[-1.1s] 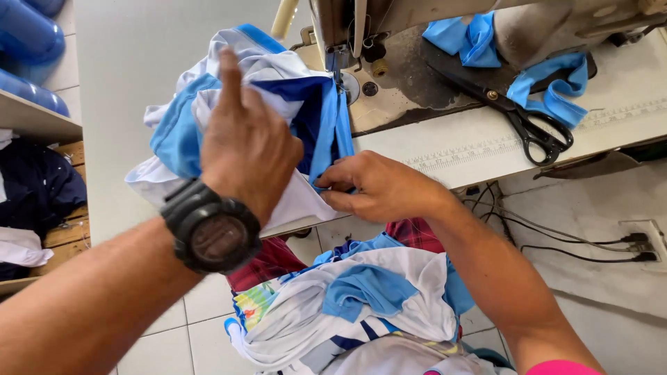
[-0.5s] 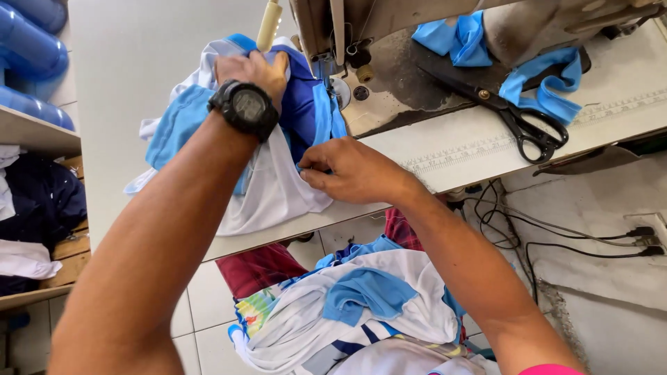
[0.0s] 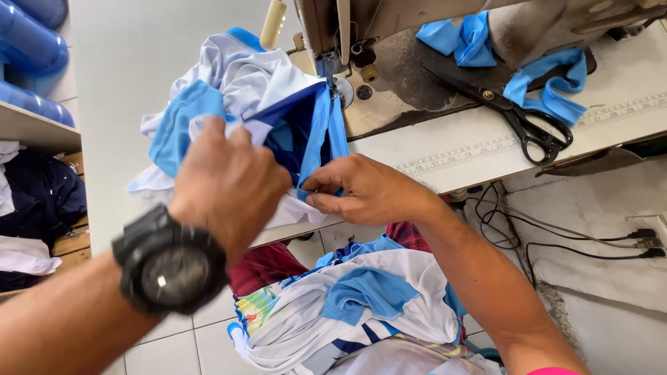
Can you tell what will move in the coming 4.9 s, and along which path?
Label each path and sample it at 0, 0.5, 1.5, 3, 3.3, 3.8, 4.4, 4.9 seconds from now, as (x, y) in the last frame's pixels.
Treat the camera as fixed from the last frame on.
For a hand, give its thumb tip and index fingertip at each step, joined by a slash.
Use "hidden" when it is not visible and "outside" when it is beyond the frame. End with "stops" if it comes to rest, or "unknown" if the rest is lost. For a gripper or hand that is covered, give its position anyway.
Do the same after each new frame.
white and blue jersey with light blue collar: (250, 117) (259, 126) (262, 122) (263, 138) (274, 134) (263, 138) (265, 146) (259, 146)
left hand: (256, 190)/(246, 200) (287, 85)/(286, 92) (289, 142)/(323, 132) (318, 221)/(344, 211) (318, 226)/(346, 203) (333, 231)/(340, 213) (321, 240)/(327, 229) (309, 236)/(322, 214)
right hand: (310, 197)/(304, 201) (318, 201)/(311, 203) (326, 205)/(328, 210) (346, 261)/(342, 249) (353, 252)/(358, 219) (357, 248)/(348, 192) (348, 257)/(343, 193) (345, 249)/(351, 167)

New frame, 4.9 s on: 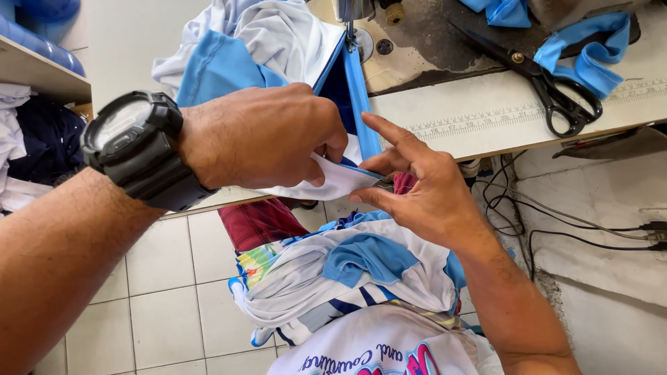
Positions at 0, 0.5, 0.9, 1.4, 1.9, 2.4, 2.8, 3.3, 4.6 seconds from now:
white and blue jersey with light blue collar: (271, 81) (267, 87) (265, 88) (289, 73) (286, 59) (299, 33) (294, 36) (292, 36) (270, 67)
left hand: (317, 182)/(332, 162) (327, 190)/(326, 183) (328, 190)/(317, 184) (291, 160)/(285, 166) (293, 148)/(273, 164) (296, 136)/(286, 159) (294, 150)/(281, 169) (293, 154)/(279, 172) (303, 164)/(290, 189)
right hand: (352, 201)/(366, 114) (349, 200)/(351, 132) (345, 206)/(356, 118) (336, 190)/(340, 170) (304, 213)/(317, 189) (215, 173)/(205, 161) (337, 115)/(336, 93) (334, 101)/(336, 87) (355, 123)/(353, 112)

